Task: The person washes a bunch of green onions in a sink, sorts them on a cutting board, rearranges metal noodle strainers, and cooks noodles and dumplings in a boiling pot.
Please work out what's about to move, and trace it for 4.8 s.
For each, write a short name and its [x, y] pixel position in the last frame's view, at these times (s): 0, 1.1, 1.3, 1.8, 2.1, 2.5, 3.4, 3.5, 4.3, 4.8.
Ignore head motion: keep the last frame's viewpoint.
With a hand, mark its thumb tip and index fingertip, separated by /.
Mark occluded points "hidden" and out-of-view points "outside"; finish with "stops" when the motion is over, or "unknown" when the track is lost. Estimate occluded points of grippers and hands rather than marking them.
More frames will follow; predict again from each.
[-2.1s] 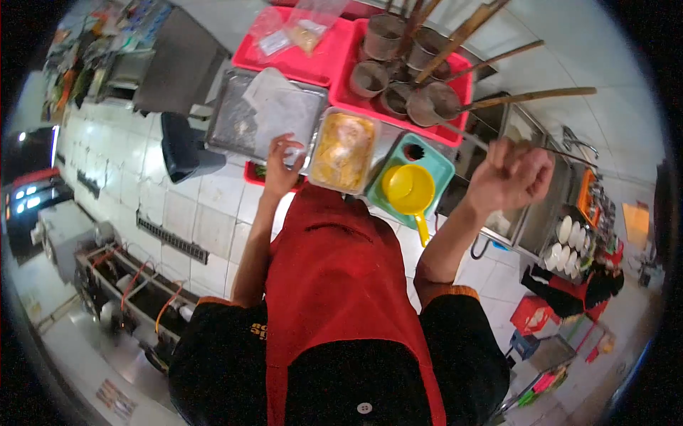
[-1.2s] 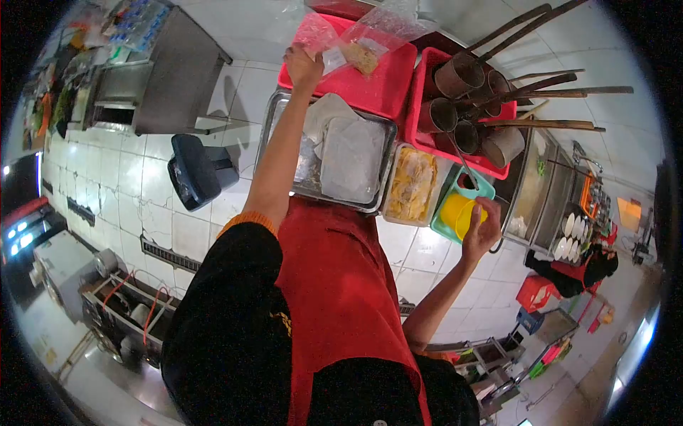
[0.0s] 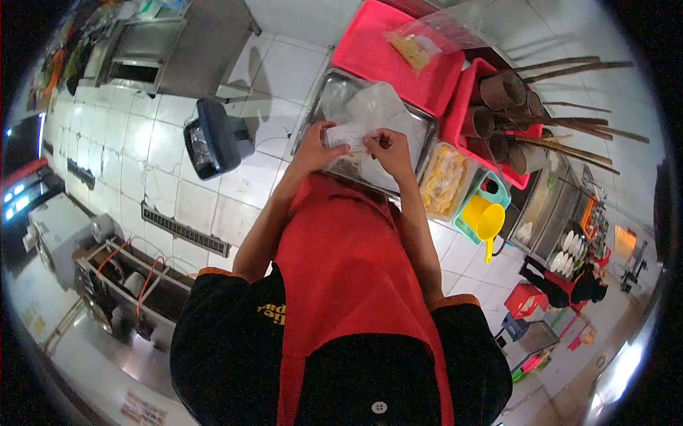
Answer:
clear plastic bag with white label: [361, 120] [260, 155] [196, 167] [194, 144] [201, 140] stops
bundle of yellow noodles: hidden [354, 152] [342, 139] [341, 133] [348, 132] [341, 136] [328, 145] [329, 145] [329, 139] [421, 167]
left hand: [347, 145]/[332, 120] [257, 180]/[249, 177] [189, 194]/[187, 195] [196, 159]/[189, 161] [190, 157]/[188, 153] [288, 134]/[290, 123] [322, 143]/[326, 130] [323, 142]/[327, 130] [324, 134]/[336, 119] [296, 139]/[299, 130]
right hand: [368, 135]/[369, 137] [363, 148]/[356, 140] [346, 147]/[348, 128] [339, 143]/[349, 127] [352, 140]/[362, 134] [342, 150]/[352, 144] [334, 153]/[345, 145] [336, 153]/[345, 145] [339, 141]/[342, 119] [410, 166]/[423, 153]

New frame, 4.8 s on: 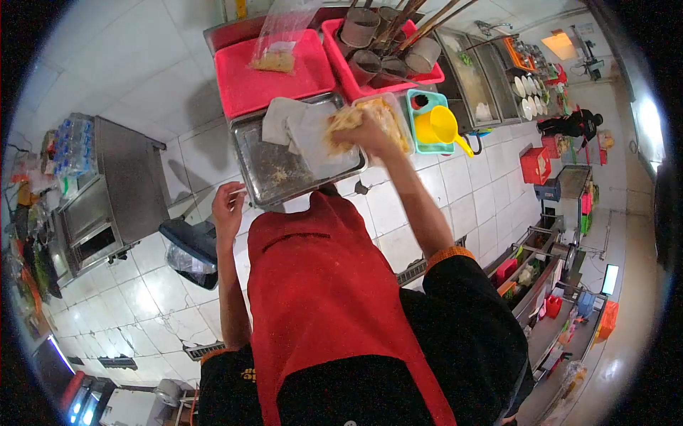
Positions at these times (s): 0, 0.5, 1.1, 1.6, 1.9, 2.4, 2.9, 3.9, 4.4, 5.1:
bundle of yellow noodles: [344, 128] [400, 57] [396, 70] [396, 70] [396, 70] [396, 70] [402, 71] [496, 96] [487, 93] [476, 86]
metal noodle strainer with wooden handle: [392, 70] [392, 70] [392, 70] [392, 70] [392, 70] [392, 70] [397, 67] [490, 93] [481, 90] [470, 86]
long metal tongs: [399, 78] [399, 78] [399, 78] [399, 78] [399, 78] [399, 78] [455, 98] [535, 139] [491, 100] [495, 94]
yellow dumpling: hidden hidden hidden [376, 112] [418, 101] [423, 66] [418, 68] [514, 100] [502, 93] [490, 83]
left hand: [243, 190]/[240, 181] [332, 133]/[331, 128] [421, 28]/[412, 26] [423, 18]/[413, 17] [427, 18]/[414, 19] [448, 26]/[442, 14] [444, 20]/[438, 19] [528, 73]/[523, 70] [510, 86]/[510, 86] [502, 93]/[505, 91]
right hand: [335, 134]/[337, 118] [402, 58]/[405, 48] [397, 126]/[390, 119] [374, 116]/[371, 112] [410, 96]/[409, 97] [414, 93]/[413, 75] [479, 109]/[474, 103] [547, 147]/[542, 141] [497, 100]/[495, 100] [505, 94]/[499, 92]

